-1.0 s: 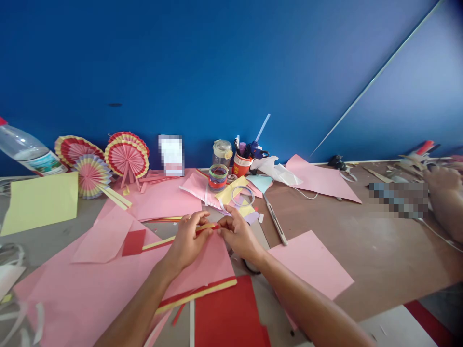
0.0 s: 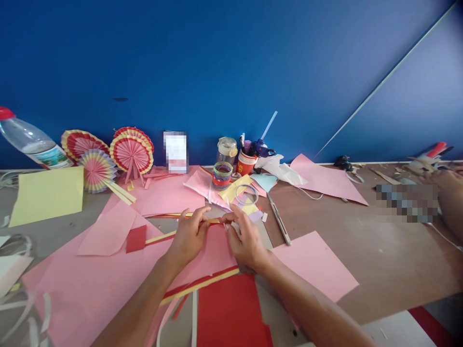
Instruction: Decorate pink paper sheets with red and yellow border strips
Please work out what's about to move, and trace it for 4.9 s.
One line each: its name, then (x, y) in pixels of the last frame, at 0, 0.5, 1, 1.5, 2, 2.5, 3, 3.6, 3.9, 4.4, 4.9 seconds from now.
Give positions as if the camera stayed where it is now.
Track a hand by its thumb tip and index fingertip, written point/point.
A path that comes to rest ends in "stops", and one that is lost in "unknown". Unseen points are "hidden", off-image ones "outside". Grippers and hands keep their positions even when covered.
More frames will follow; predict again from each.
left hand: (207, 221)/(212, 211) (208, 222)/(215, 213) (208, 220)/(213, 212) (210, 224)/(216, 216) (215, 232)/(223, 226) (217, 230)/(222, 229) (212, 228)/(217, 233) (209, 228)/(214, 233) stops
right hand: (231, 226)/(228, 205) (230, 225)/(226, 205) (232, 227)/(226, 206) (228, 227)/(223, 206) (231, 224)/(227, 206) (230, 227)/(225, 207) (230, 227)/(225, 207) (227, 221)/(225, 223) (227, 222)/(225, 228) (222, 221)/(222, 227) (221, 222)/(222, 227)

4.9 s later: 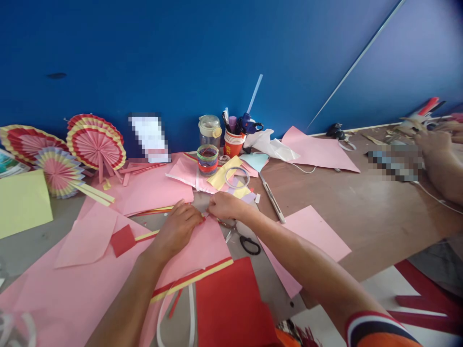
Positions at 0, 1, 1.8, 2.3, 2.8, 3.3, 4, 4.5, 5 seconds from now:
pink paper sheet with red and yellow border strips: (194, 252) (193, 252) (193, 252) (193, 252) (192, 252) (192, 252) (193, 251) (191, 253) (185, 259)
left hand: (196, 219)/(203, 224) (196, 219)/(202, 223) (191, 219)/(200, 224) (192, 219)/(201, 224) (193, 220)/(202, 222) (192, 222)/(203, 222) (191, 218)/(200, 216) (201, 215)/(202, 211) (201, 216)/(197, 225)

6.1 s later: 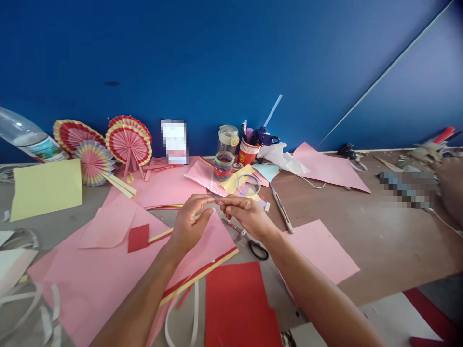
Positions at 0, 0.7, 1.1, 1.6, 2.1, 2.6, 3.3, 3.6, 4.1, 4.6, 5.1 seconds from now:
left hand: (210, 208)/(214, 200) (205, 211)/(216, 210) (211, 211)/(214, 214) (216, 211)/(212, 199) (217, 213)/(216, 206) (218, 222)/(224, 225) (220, 224)/(225, 227) (218, 221)/(222, 224) (210, 214)/(216, 216) (199, 211)/(208, 207) (205, 213)/(212, 212)
right hand: (226, 210)/(216, 203) (229, 215)/(215, 210) (222, 218)/(211, 214) (220, 215)/(214, 212) (226, 210)/(223, 213) (253, 210)/(252, 214) (259, 232)/(249, 227) (254, 221)/(254, 225) (272, 195)/(263, 195) (220, 210)/(213, 205) (218, 206)/(217, 209)

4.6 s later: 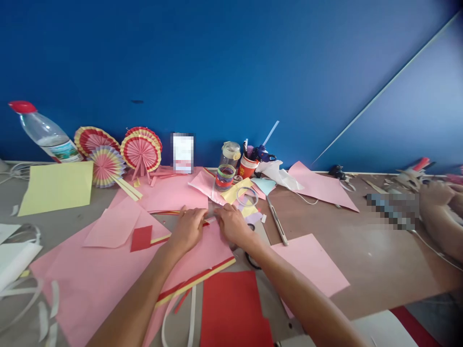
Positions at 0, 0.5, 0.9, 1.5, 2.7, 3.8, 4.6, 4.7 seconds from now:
pink paper sheet with red and yellow border strips: (197, 257) (200, 257) (205, 255) (209, 225) (193, 207) (173, 229) (172, 237) (171, 237)
left hand: (201, 217)/(209, 214) (207, 219)/(213, 219) (211, 218)/(213, 224) (202, 213)/(209, 208) (208, 216)/(215, 212) (206, 215)/(213, 208) stops
right hand: (221, 218)/(214, 213) (219, 214)/(218, 217) (222, 209)/(219, 205) (233, 199)/(232, 203) (217, 215)/(212, 217) (214, 215)/(209, 216) stops

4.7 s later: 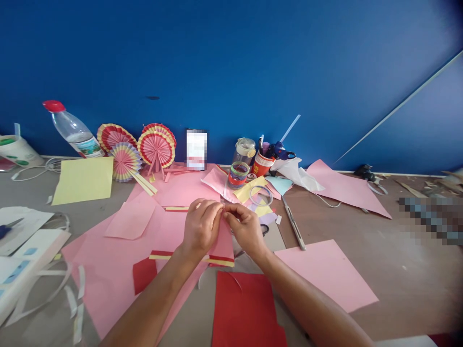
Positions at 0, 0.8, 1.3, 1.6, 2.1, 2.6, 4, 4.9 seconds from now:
pink paper sheet with red and yellow border strips: (184, 233) (185, 234) (185, 233) (185, 234) (190, 230) (211, 226) (210, 236) (211, 236)
left hand: (219, 210)/(225, 207) (219, 211)/(225, 211) (219, 210)/(223, 213) (216, 210)/(221, 213) (216, 209)/(220, 211) (206, 201)/(204, 200) (219, 208)/(222, 212) (222, 211)/(222, 218)
right hand: (227, 213)/(222, 213) (228, 214)/(221, 214) (227, 214)/(221, 215) (229, 214)/(223, 214) (232, 207)/(231, 210) (238, 203)/(240, 205) (230, 209)/(229, 212) (230, 207)/(228, 214)

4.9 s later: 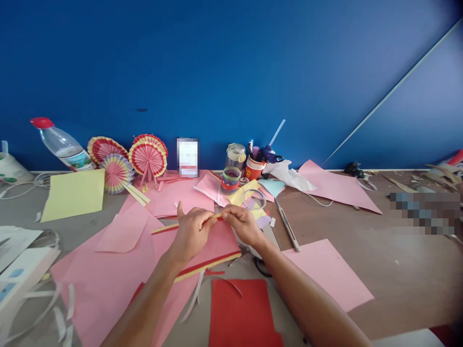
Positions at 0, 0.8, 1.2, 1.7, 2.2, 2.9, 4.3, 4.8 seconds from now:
pink paper sheet with red and yellow border strips: (204, 245) (202, 254) (200, 256) (198, 259) (196, 260) (196, 260) (194, 267) (194, 266)
black-handled scissors: (255, 258) (255, 258) (255, 258) (255, 258) (255, 258) (255, 258) (257, 255) (267, 253)
left hand: (214, 218)/(215, 225) (211, 219)/(215, 221) (210, 219)/(214, 223) (211, 223)/(208, 233) (210, 224)/(209, 232) (210, 225)/(210, 232) stops
right hand: (222, 214)/(220, 221) (222, 215)/(227, 224) (221, 223)/(225, 221) (224, 222)/(226, 229) (219, 225)/(222, 227) (226, 223)/(225, 225) (268, 267)/(254, 245) (274, 260)/(257, 237)

